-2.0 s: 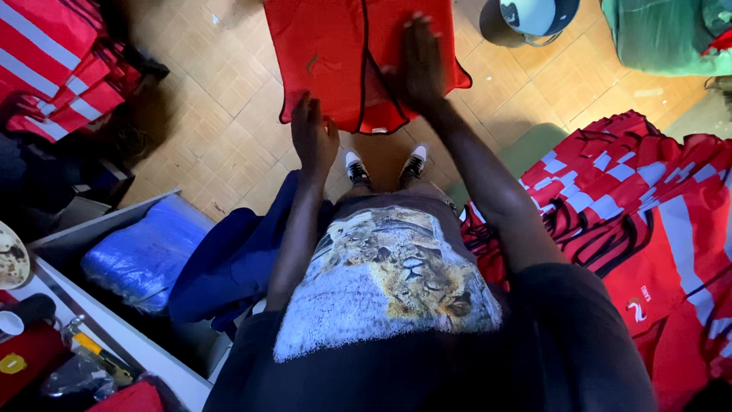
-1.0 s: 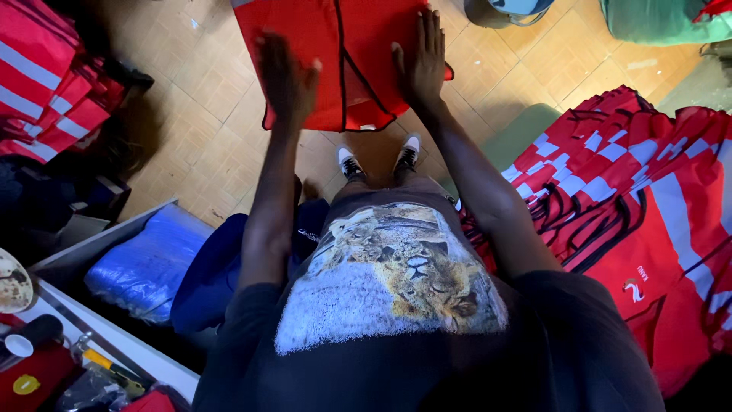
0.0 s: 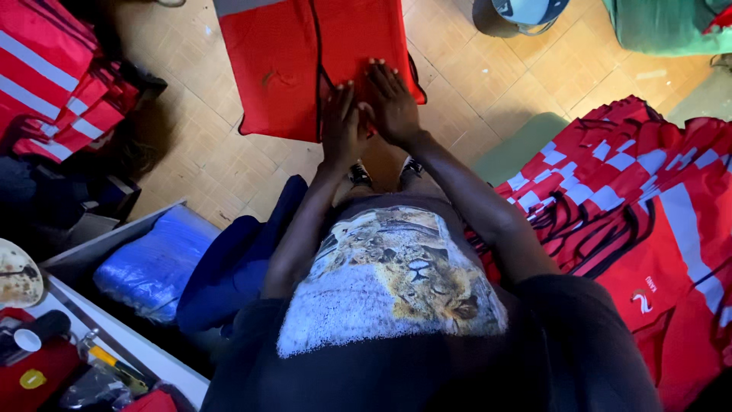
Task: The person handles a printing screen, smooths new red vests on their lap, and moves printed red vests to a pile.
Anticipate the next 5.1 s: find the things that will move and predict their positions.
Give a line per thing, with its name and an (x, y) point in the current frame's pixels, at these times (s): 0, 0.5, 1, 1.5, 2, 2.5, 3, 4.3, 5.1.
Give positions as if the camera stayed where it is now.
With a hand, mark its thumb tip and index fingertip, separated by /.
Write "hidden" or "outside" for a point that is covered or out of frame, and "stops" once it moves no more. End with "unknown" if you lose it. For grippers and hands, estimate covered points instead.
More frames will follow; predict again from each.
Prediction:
red safety vest: (318, 59) (269, 81) (224, 108) (207, 112) (228, 103) (242, 49) (242, 49) hidden hidden
left hand: (364, 121)/(363, 95) (346, 132)/(347, 116) (336, 118)/(340, 114) (345, 115)/(344, 112) (345, 120)/(349, 111) (353, 123)/(357, 118) (402, 118)/(402, 117) (337, 123)/(330, 107) (319, 125)/(319, 104)
right hand: (362, 100)/(366, 71) (349, 95)/(353, 58) (365, 111)/(357, 84) (362, 110)/(358, 88) (383, 94)/(387, 67) (395, 99)/(399, 77) (412, 116)/(407, 112) (328, 75)/(334, 48) (394, 21)/outside

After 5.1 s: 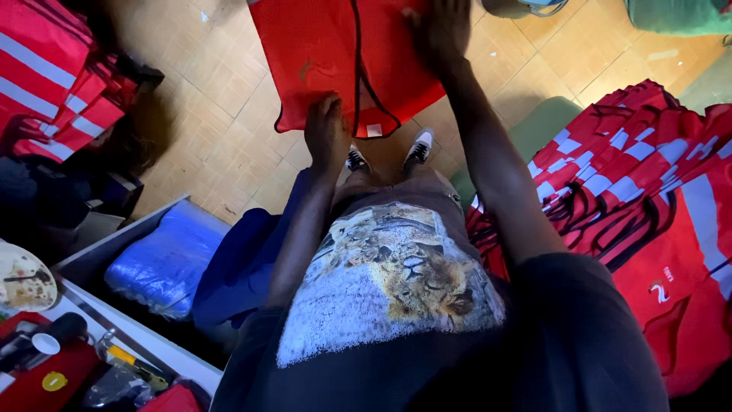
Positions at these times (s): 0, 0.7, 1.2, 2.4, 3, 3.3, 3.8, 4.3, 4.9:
red safety vest: (352, 55) (359, 54) (372, 55) (368, 60) (364, 58) (361, 63) (359, 64) (354, 64) (351, 61)
left hand: (340, 121)/(341, 98) (342, 119)/(338, 105) (319, 122)/(294, 102) (334, 107)/(288, 91) (310, 109)/(295, 86) (302, 115)/(281, 101) (303, 115)/(280, 102) (383, 123)/(381, 95) (390, 115)/(388, 97)
right hand: (417, 8)/outside (452, 65)/(489, 40) (378, 127)/(381, 121) (373, 103)/(375, 66) (380, 89)/(397, 55) (373, 99)/(379, 64) (424, 57)/(442, 24) (389, 84)/(400, 45) (428, 48)/(464, 23)

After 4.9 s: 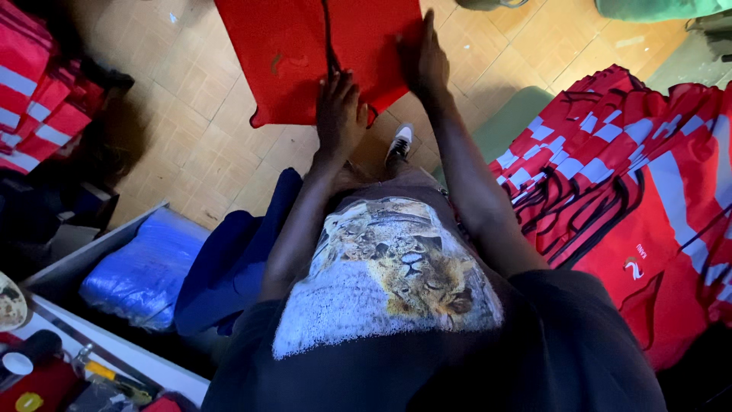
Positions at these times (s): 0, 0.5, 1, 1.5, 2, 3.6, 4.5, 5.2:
red safety vest: (320, 51) (251, 46) (251, 46) hidden hidden hidden hidden hidden
red safety vest: hidden hidden hidden (478, 6) (341, 39) (319, 43) (334, 50) (328, 43)
left hand: (363, 106)/(360, 88) (367, 104)/(368, 94) (367, 107)/(373, 100) (380, 114)/(384, 104) (349, 99)/(351, 66) (318, 99)/(306, 84) (335, 123)/(319, 79) (331, 100)/(326, 67)
right hand: (397, 36)/(432, 10) (377, 81)/(376, 65) (383, 111)/(374, 109) (393, 113)/(385, 109) (347, 64)/(343, 58) unknown

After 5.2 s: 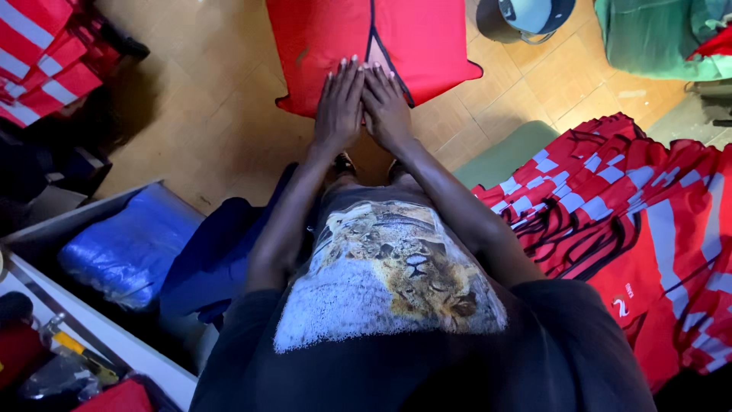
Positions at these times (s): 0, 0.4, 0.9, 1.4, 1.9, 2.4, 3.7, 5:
red safety vest: (368, 46) (369, 48) (359, 48) (364, 43) (364, 53) (356, 60) (383, 51) (428, 60)
left hand: (360, 102)/(362, 68) (354, 90)/(329, 35) (366, 35)/outside (312, 106)/(275, 91) (315, 110)/(276, 93) (320, 126)/(324, 111) (383, 103)/(378, 111) (391, 96)/(384, 94)
right hand: (364, 107)/(356, 80) (366, 108)/(355, 83) (353, 108)/(345, 82) (401, 84)/(410, 60) (394, 104)/(395, 98) (347, 119)/(335, 100) (410, 88)/(413, 71) (412, 94)/(409, 89)

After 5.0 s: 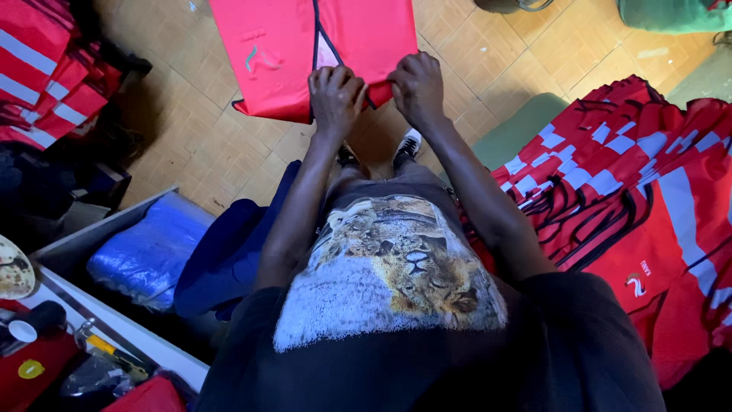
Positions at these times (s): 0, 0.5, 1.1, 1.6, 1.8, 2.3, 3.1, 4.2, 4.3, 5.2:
red safety vest: (317, 48) (337, 39) (335, 35) (136, 3) (136, 3) hidden hidden hidden hidden hidden
red safety vest: hidden hidden hidden hidden hidden (471, 4) (313, 44) (302, 54) (301, 51) (310, 52)
left hand: (366, 85)/(359, 83) (366, 85)/(355, 59) (347, 88)/(354, 73) (370, 93)/(371, 86) (382, 89)/(385, 86) (405, 92)/(408, 85) (389, 104)/(406, 69) (368, 116)/(375, 86) (362, 128)/(365, 87) (302, 125)/(265, 86)
right hand: (388, 80)/(385, 75) (394, 112)/(392, 71) (377, 89)/(387, 48) (373, 96)/(376, 97) (383, 94)/(383, 99) (415, 94)/(414, 95) (420, 55)/(413, 52) unknown

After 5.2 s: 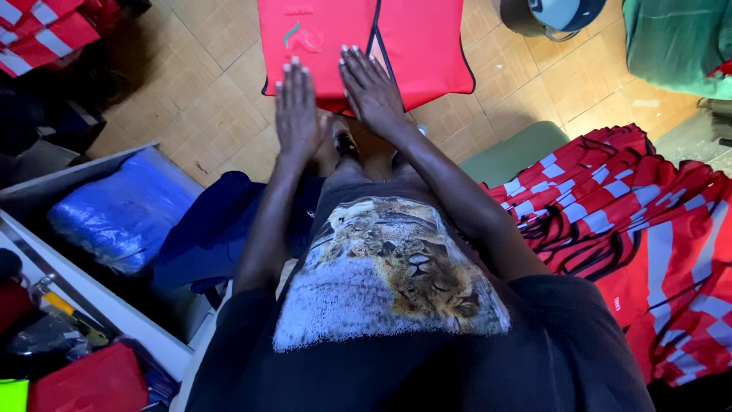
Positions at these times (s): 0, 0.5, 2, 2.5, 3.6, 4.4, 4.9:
red safety vest: (364, 46) (363, 42) outside outside hidden hidden hidden
red safety vest: hidden hidden hidden hidden outside (368, 1) (371, 8)
left hand: (333, 116)/(306, 69) (368, 42)/(376, 10) (299, 58)/(274, 26) (382, 90)/(384, 83) (437, 63)/(449, 48) (385, 81)/(391, 68) (381, 53)/(379, 17)
right hand: (345, 89)/(338, 63) (379, 59)/(366, 41) (354, 47)/outside (418, 64)/(451, 41) (472, 54)/(467, 46) (415, 54)/(454, 17) (381, 34)/outside

